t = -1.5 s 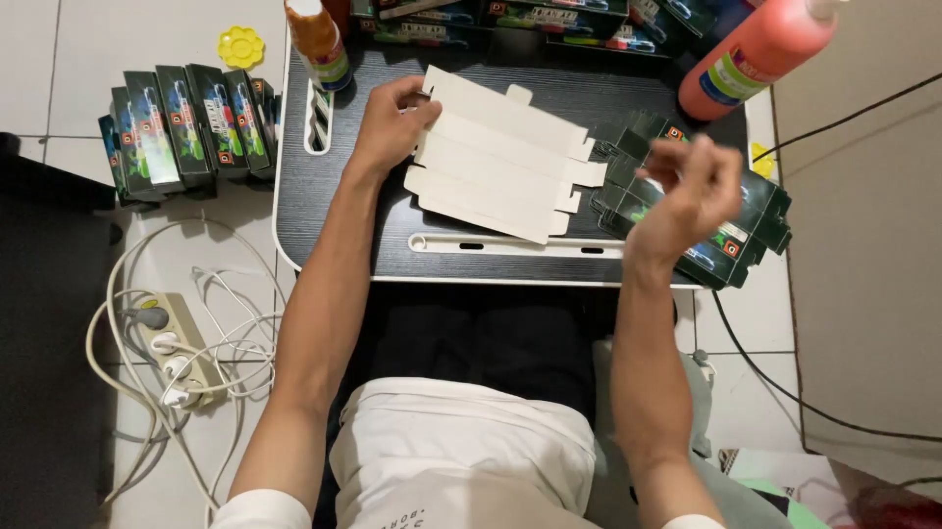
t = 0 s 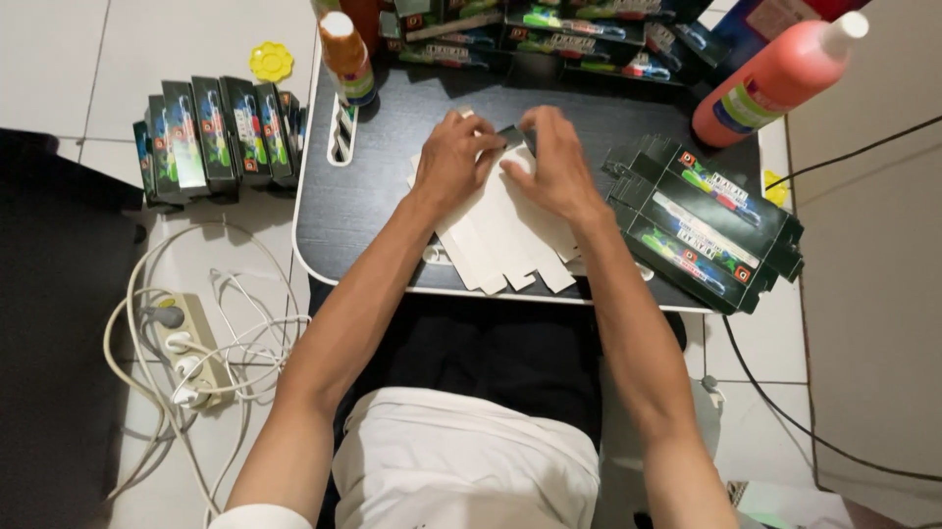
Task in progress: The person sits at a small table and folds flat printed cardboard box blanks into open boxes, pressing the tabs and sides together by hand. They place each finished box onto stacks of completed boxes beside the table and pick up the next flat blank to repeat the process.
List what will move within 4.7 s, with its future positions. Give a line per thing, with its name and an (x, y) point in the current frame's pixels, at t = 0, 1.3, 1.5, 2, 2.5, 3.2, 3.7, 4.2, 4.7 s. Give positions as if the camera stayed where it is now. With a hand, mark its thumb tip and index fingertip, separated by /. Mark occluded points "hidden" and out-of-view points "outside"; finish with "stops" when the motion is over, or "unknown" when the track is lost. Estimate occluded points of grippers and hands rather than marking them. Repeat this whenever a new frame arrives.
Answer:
dark green printed cardboard box blank with white inside: (500, 217) (489, 208) (490, 207) (488, 203) (495, 206) (494, 196) stops
left hand: (493, 153)/(502, 148) (494, 148)/(499, 142) (493, 146)/(496, 141) (496, 139)/(482, 146) (473, 128)/(474, 120) (476, 117)/(473, 95) (493, 152)/(499, 142) (493, 146)/(484, 142) (492, 146)/(487, 141)
right hand: (508, 167)/(522, 130) (502, 156)/(503, 129) (501, 157)/(505, 129) (504, 149)/(493, 132) (499, 157)/(511, 129) (493, 166)/(501, 136) (527, 141)/(514, 127) (501, 151)/(489, 132) (501, 140)/(500, 132)

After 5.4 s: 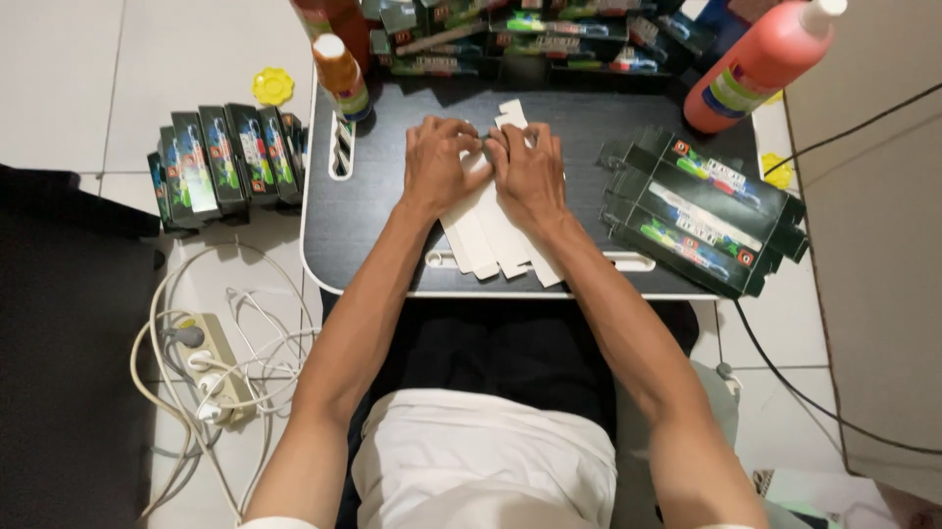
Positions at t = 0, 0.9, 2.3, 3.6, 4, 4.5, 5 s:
left hand: (492, 163)/(477, 155) (482, 143)/(461, 116) (478, 150)/(473, 154) (470, 149)/(465, 140) (469, 152)/(453, 126) (467, 157)/(465, 149) (485, 168)/(470, 148)
right hand: (487, 144)/(497, 136) (480, 172)/(484, 158) (496, 169)/(475, 139) (482, 165)/(491, 142) (480, 168)/(485, 159) (493, 162)/(494, 148) (495, 163)/(496, 144)

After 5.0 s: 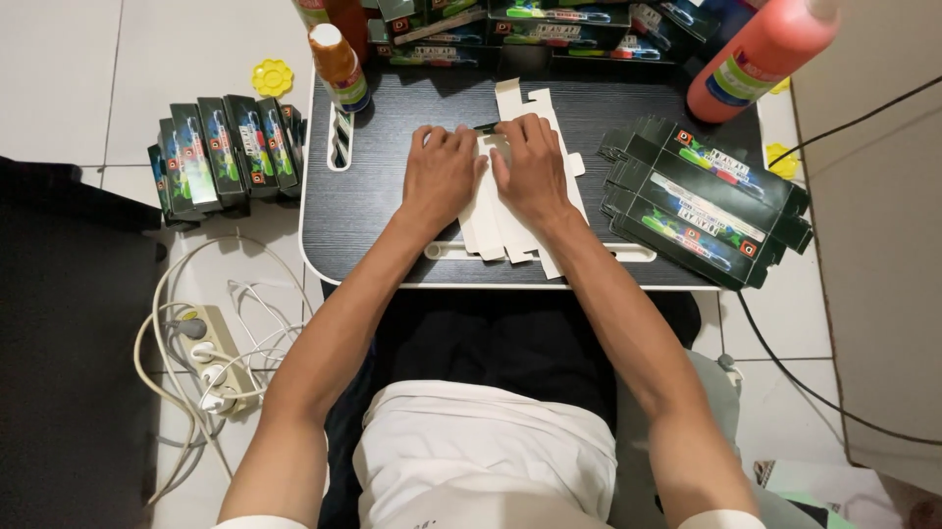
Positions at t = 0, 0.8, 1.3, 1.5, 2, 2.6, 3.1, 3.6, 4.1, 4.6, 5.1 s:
dark green printed cardboard box blank with white inside: (511, 179) (508, 183) (514, 188) (514, 195) (505, 165) (502, 189) (497, 184) (493, 171) (495, 171) (496, 171) (490, 177)
left hand: (485, 156)/(469, 135) (464, 126)/(464, 118) (441, 108)/(444, 93) (431, 110)/(439, 88) (459, 130)/(457, 102) (449, 137)/(430, 101) (439, 125)/(415, 90) (450, 137)/(447, 118) (480, 163)/(475, 124) (461, 152)/(451, 123) (450, 150)/(451, 123)
right hand: (494, 151)/(496, 131) (488, 159)/(488, 140) (454, 199)/(476, 138) (488, 187)/(474, 131) (542, 145)/(545, 105) (513, 165)/(524, 119) (528, 146)/(516, 124) (483, 169)/(490, 119) (477, 183)/(503, 121) (523, 151)/(544, 120) (510, 154)/(521, 110)

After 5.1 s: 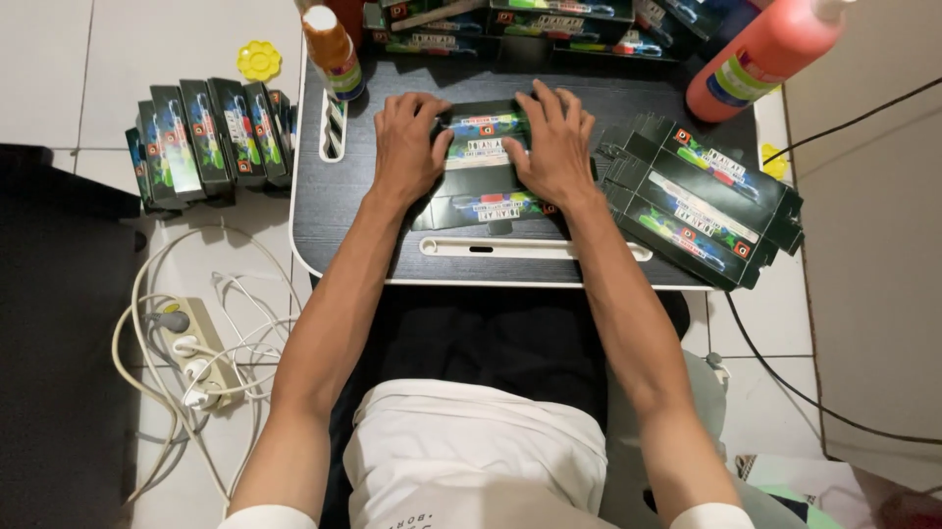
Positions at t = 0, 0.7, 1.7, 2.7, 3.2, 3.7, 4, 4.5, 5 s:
left hand: (446, 135)/(448, 107) (477, 140)/(475, 122) (482, 135)/(467, 128) (470, 130)/(457, 116) (480, 140)/(478, 130) (451, 124)/(442, 129) (466, 139)/(456, 108) (467, 142)/(463, 107) (452, 129)/(457, 137)
right hand: (507, 141)/(521, 95) (495, 137)/(504, 114) (504, 131)/(512, 123) (536, 118)/(548, 103) (496, 140)/(494, 117) (532, 127)/(543, 115) (523, 140)/(536, 99) (518, 142)/(528, 101) (535, 133)/(525, 134)

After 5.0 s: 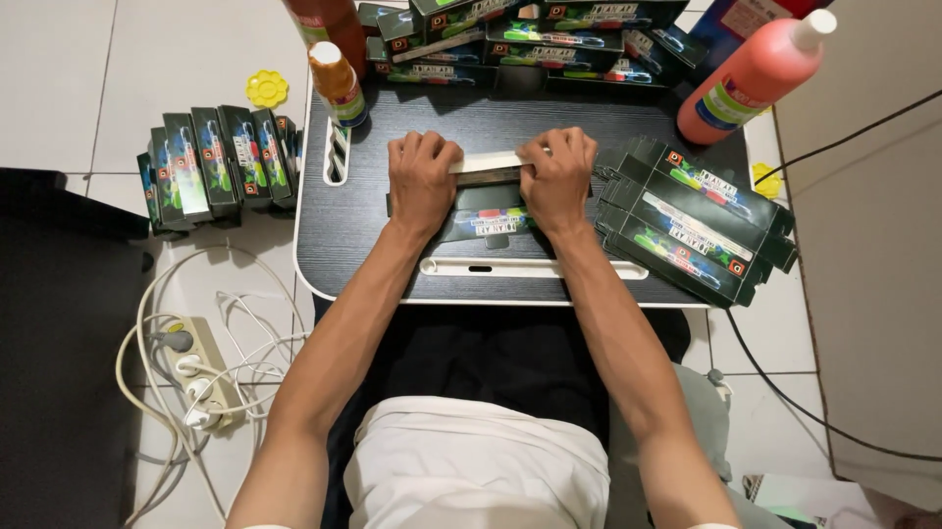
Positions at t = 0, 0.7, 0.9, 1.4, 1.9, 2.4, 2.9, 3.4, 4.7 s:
dark green printed cardboard box blank with white inside: (487, 197) (488, 196) (490, 194) (490, 189) (493, 188) (491, 190) (493, 190) (494, 189) (504, 181)
left hand: (450, 155)/(455, 162) (477, 180)/(468, 180) (482, 169)/(472, 152) (488, 176)/(489, 163) (478, 161)/(462, 160) (477, 167)/(451, 152) (464, 169)/(427, 151) (454, 168)/(430, 152) (472, 193)/(456, 185)
right hand: (531, 156)/(521, 158) (508, 176)/(512, 175) (501, 169)/(513, 157) (493, 172)/(485, 155) (521, 165)/(511, 152) (509, 156)/(532, 153) (523, 160)/(555, 148) (542, 162)/(562, 147) (535, 177)/(544, 179)

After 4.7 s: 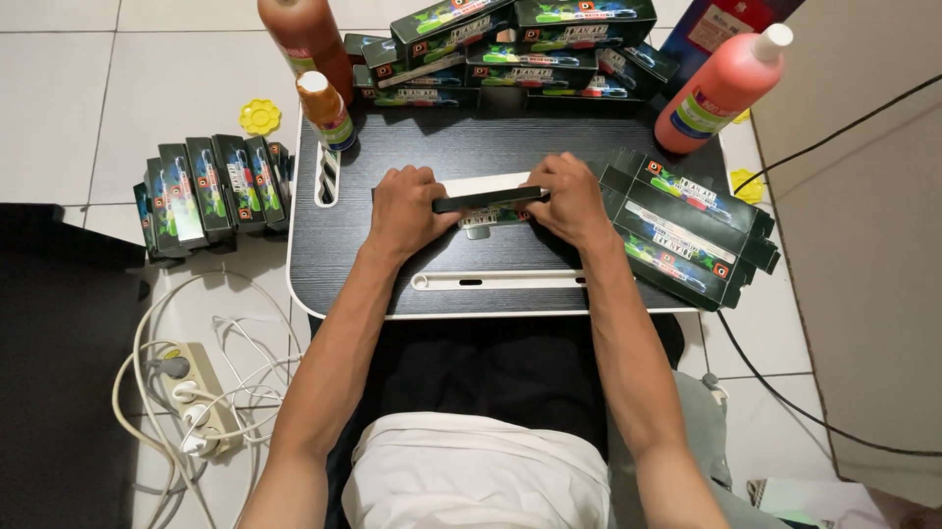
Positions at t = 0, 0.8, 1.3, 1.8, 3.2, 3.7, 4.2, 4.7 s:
dark green printed cardboard box blank with white inside: (487, 200) (483, 194) (476, 196) (478, 196) (495, 165) (500, 151) (502, 229) (493, 208)
left hand: (458, 212)/(442, 205) (469, 187)/(448, 167) (474, 190)/(474, 187) (460, 186)/(451, 188) (446, 159)/(439, 162) (456, 158)/(430, 137) (484, 185)/(469, 127) (463, 199)/(457, 167)
right hand: (517, 194)/(525, 196) (498, 190)/(516, 163) (493, 199)/(479, 174) (512, 188)/(505, 174) (519, 152)/(583, 107) (536, 155)/(552, 115) (508, 196)/(489, 161) (517, 201)/(521, 169)

